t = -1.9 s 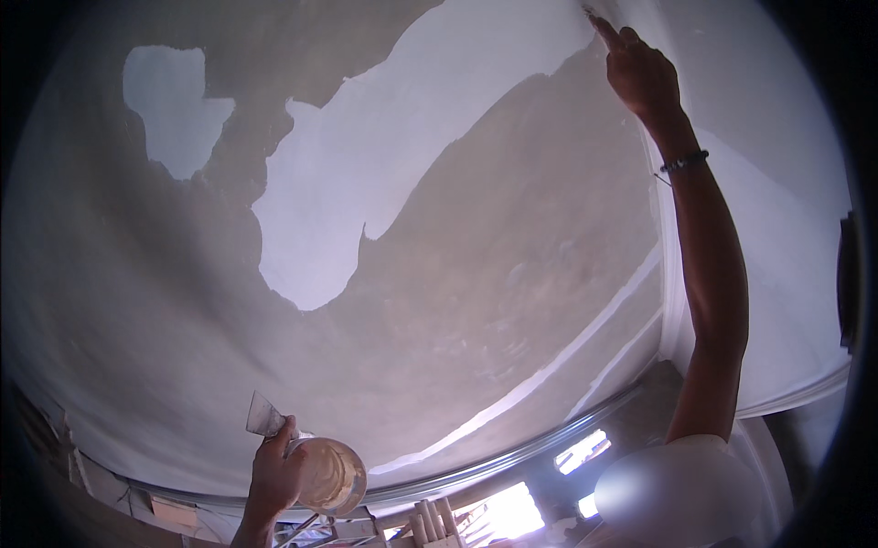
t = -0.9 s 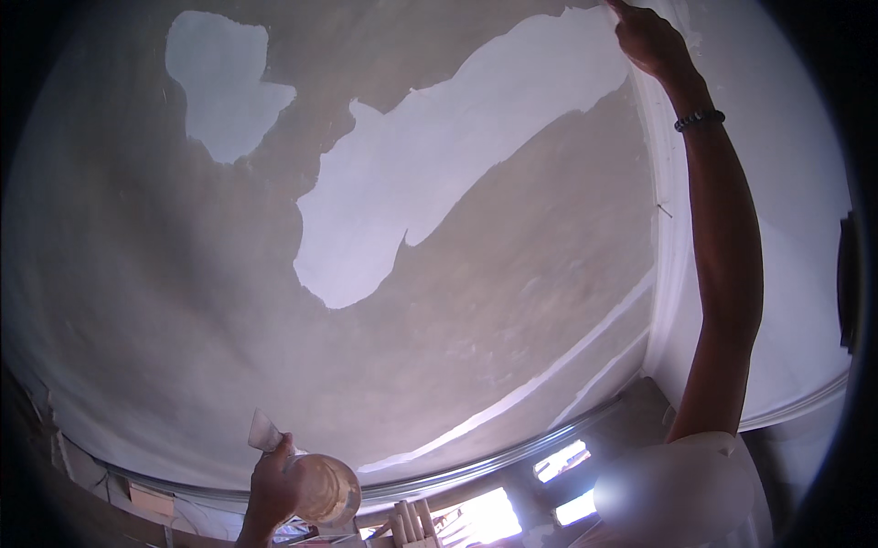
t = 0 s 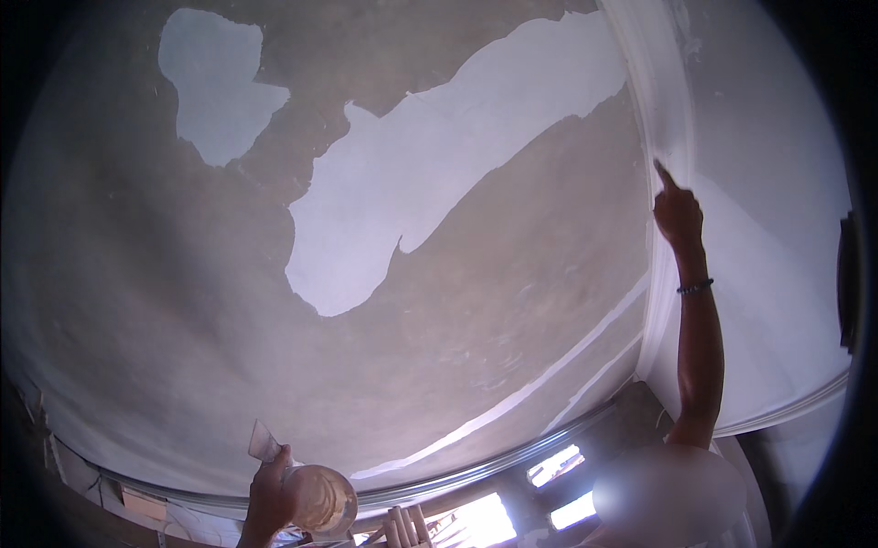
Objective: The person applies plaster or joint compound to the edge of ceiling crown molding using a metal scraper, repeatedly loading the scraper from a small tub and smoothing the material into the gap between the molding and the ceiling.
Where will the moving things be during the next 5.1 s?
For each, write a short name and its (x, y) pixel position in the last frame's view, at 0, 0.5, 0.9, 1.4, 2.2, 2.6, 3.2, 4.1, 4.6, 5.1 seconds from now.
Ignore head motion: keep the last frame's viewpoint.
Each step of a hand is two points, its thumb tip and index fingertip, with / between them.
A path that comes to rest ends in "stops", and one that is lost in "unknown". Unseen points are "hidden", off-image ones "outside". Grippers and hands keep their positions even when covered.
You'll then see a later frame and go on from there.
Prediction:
metal scraper: (268, 447) (273, 459) (266, 456) (285, 465) (263, 476) (245, 476) (174, 472) (172, 463) (170, 461) (175, 453)
small round tub of plaster: (320, 500) (326, 510) (320, 510) (338, 517) (322, 528) (307, 527) (248, 514) (246, 514) (243, 511) (243, 504)
left hand: (298, 473)/(284, 451) (303, 484)/(291, 462) (298, 484)/(285, 461) (318, 492)/(307, 471) (302, 504)/(284, 481) (285, 505)/(267, 482) (215, 501)/(206, 480) (215, 495)/(199, 469) (213, 495)/(194, 466) (213, 486)/(198, 459)
right hand: (665, 193)/(658, 161) (637, 56)/(628, 16) (646, 202)/(650, 170) (645, 252)/(650, 225) (631, 220)/(635, 210) (637, 175)/(633, 194) outside (649, 19)/outside (656, 67)/(660, 36) (608, 17)/outside

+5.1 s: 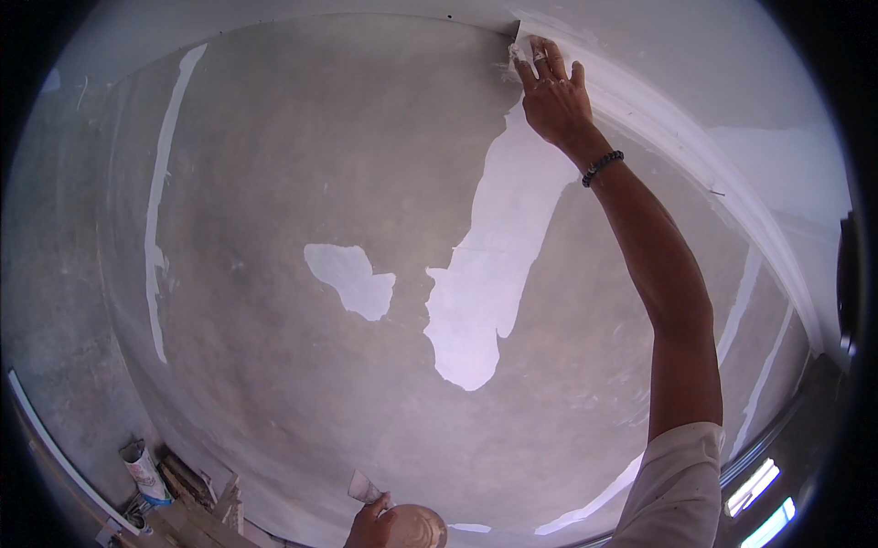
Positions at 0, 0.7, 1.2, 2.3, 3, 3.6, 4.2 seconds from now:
metal scraper: (368, 490) (371, 487) (362, 448) (356, 416) (347, 399) (318, 412) (266, 430)
small round tub of plaster: (413, 527) (417, 528) (419, 495) (416, 464) (409, 441) (383, 453) (335, 463)
left hand: (392, 512)/(386, 496) (397, 508)/(390, 494) (396, 469)/(383, 451) (390, 437)/(373, 419) (384, 417)/(377, 402) (354, 429)/(347, 415) (303, 444)/(297, 430)
right hand: (537, 84)/(521, 52) (605, 81)/(582, 45) (588, 315)/(573, 286) (458, 464)/(429, 462) (690, 156)/(687, 129) (604, 92)/(627, 79) (462, 38)/(506, 31)

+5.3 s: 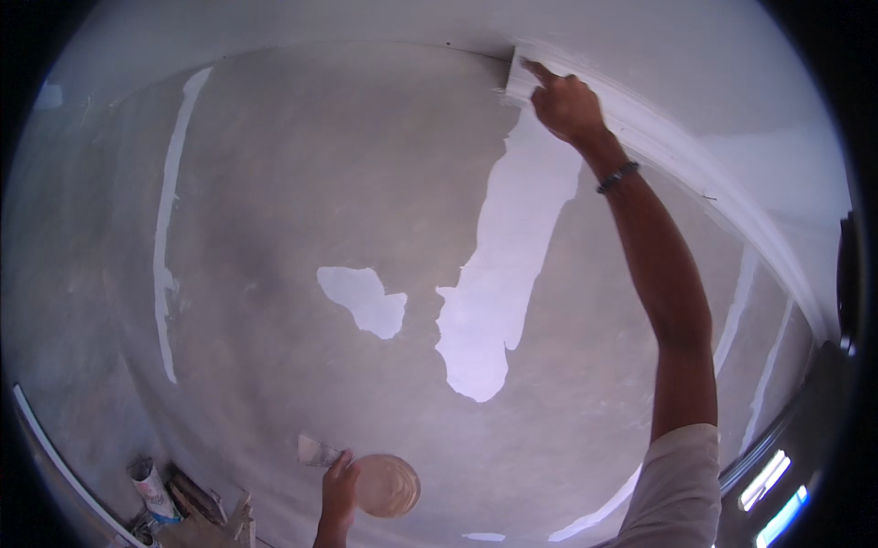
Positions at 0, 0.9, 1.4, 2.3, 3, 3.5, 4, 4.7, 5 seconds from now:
metal scraper: (320, 453) (375, 456) (375, 460) (341, 472) (348, 478) (411, 485) (398, 481) (386, 495) (419, 491)
small round tub of plaster: (387, 485) (432, 492) (431, 495) (403, 504) (408, 509) (463, 517) (450, 516) (439, 524) (466, 523)
left hand: (358, 465)/(351, 453) (408, 471)/(401, 459) (408, 477)/(401, 463) (373, 489)/(368, 476) (385, 492)/(381, 480) (444, 500)/(436, 489) (432, 497)/(426, 486) (426, 504)/(420, 494) (451, 506)/(445, 494)
right hand: (546, 91)/(533, 61) (719, 183)/(712, 155) (725, 184)/(725, 180) (513, 41)/(511, 51) (685, 156)/(674, 127) (747, 212)/(740, 184) (721, 187)/(719, 187) (730, 185)/(719, 158) (769, 239)/(765, 213)

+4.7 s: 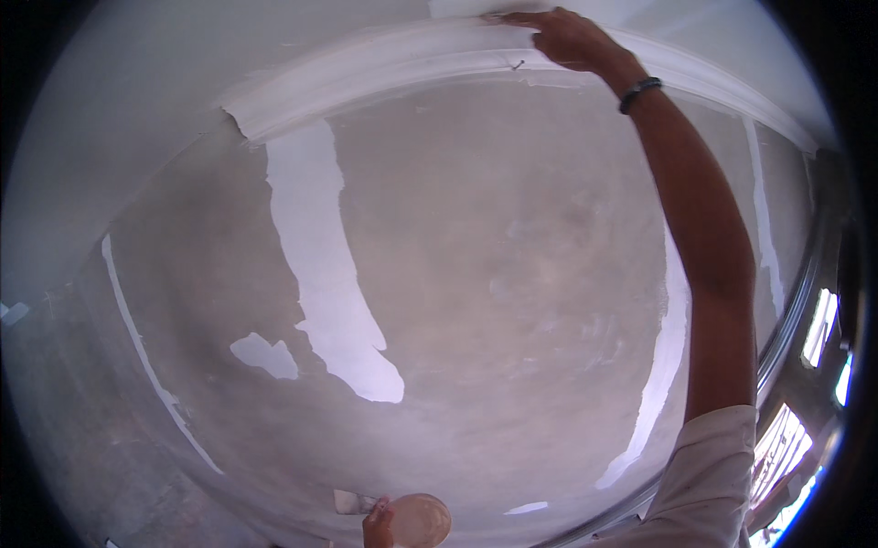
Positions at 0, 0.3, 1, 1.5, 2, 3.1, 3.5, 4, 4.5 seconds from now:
metal scraper: (357, 504) (387, 494) (417, 486) (383, 420) (405, 410) (366, 369) (367, 342) (345, 386) (321, 428)
small round tub of plaster: (418, 521) (449, 513) (479, 507) (466, 454) (465, 446) (455, 397) (456, 380) (429, 416) (402, 452)
left hand: (394, 506)/(395, 496) (423, 501)/(421, 490) (451, 493)/(446, 482) (428, 433)/(412, 416) (444, 428)/(416, 405) (412, 374)/(405, 361) (415, 355)/(401, 338) (389, 394)/(384, 379) (360, 432)/(355, 417)
right hand: (550, 29)/(515, 11) (670, 61)/(644, 34) (575, 51)/(565, 32) (527, 450)/(499, 437) (488, 477)/(469, 461) (510, 313)/(459, 286) (493, 428)/(470, 422) (520, 93)/(507, 69) (431, 50)/(458, 33)

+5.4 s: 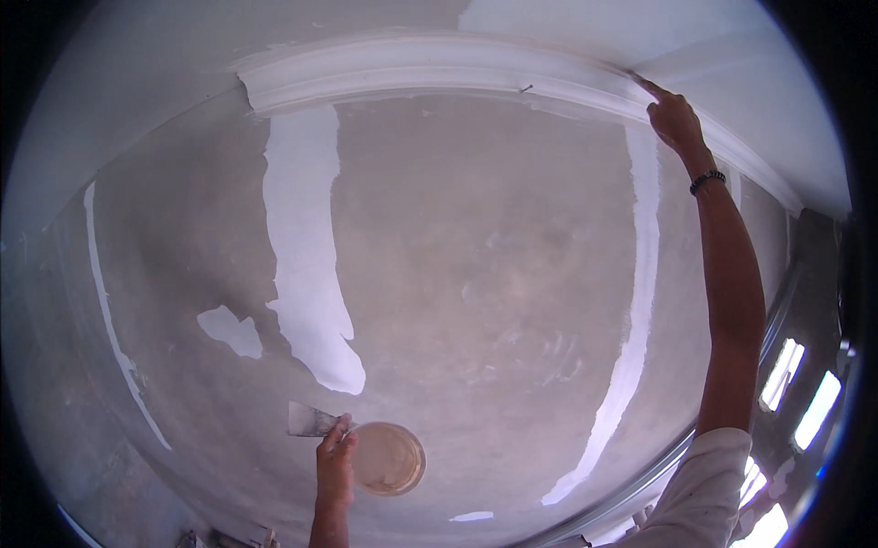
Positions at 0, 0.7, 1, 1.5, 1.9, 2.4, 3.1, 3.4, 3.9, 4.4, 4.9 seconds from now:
metal scraper: (314, 422) (287, 454) (283, 459) (363, 448) (424, 450) (443, 462) (439, 468) (440, 475) (449, 480) (446, 487) (469, 485)
small round tub of plaster: (387, 459) (359, 482) (354, 487) (432, 478) (486, 479) (503, 487) (501, 493) (500, 497) (510, 500) (506, 502) (524, 502)
left hand: (355, 434)/(349, 417) (325, 465)/(319, 449) (316, 475)/(310, 459) (401, 460)/(394, 447) (463, 462)/(450, 448) (481, 469)/(467, 459) (476, 477)/(465, 467) (476, 482)/(465, 471) (485, 485)/(474, 476) (480, 491)/(470, 481) (497, 491)/(491, 481)
right hand: (658, 103)/(642, 79) (364, 66)/(371, 60) (387, 47)/(376, 38) (636, 88)/(609, 61) (700, 123)/(687, 99) (708, 122)/(712, 119) (598, 115)/(570, 96) (653, 133)/(628, 112) (572, 102)/(538, 84) (612, 114)/(577, 88) (595, 88)/(552, 79)

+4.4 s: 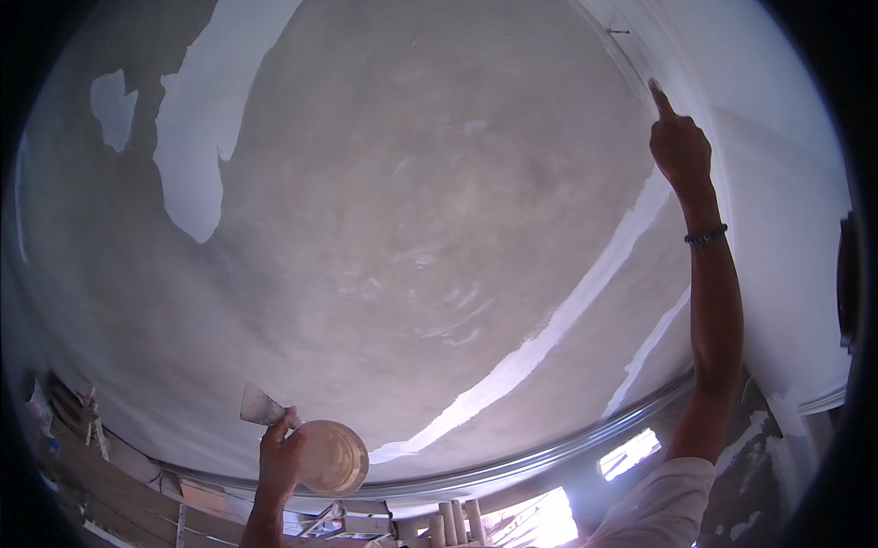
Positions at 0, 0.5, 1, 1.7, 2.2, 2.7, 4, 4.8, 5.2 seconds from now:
metal scraper: (265, 410) (292, 416) (297, 421) (294, 420) (273, 422) (272, 424) (271, 412) (261, 412) (248, 413)
small round tub of plaster: (329, 458) (348, 464) (354, 471) (351, 474) (334, 471) (331, 474) (326, 464) (317, 463) (304, 464)
left hand: (302, 432)/(295, 413) (322, 439)/(318, 421) (329, 446)/(324, 427) (325, 447)/(319, 428) (307, 447)/(300, 429) (306, 447)/(299, 430) (303, 438)/(295, 421) (293, 438)/(285, 421) (278, 436)/(270, 420)
right hand: (665, 125)/(652, 81) (667, 95)/(634, 56) (635, 98)/(611, 54) (639, 47)/(642, 26) (620, 31)/(626, 18) (622, 31)/(627, 17) (621, 35)/(623, 27) (624, 33)/(626, 30) (626, 35)/(630, 29)

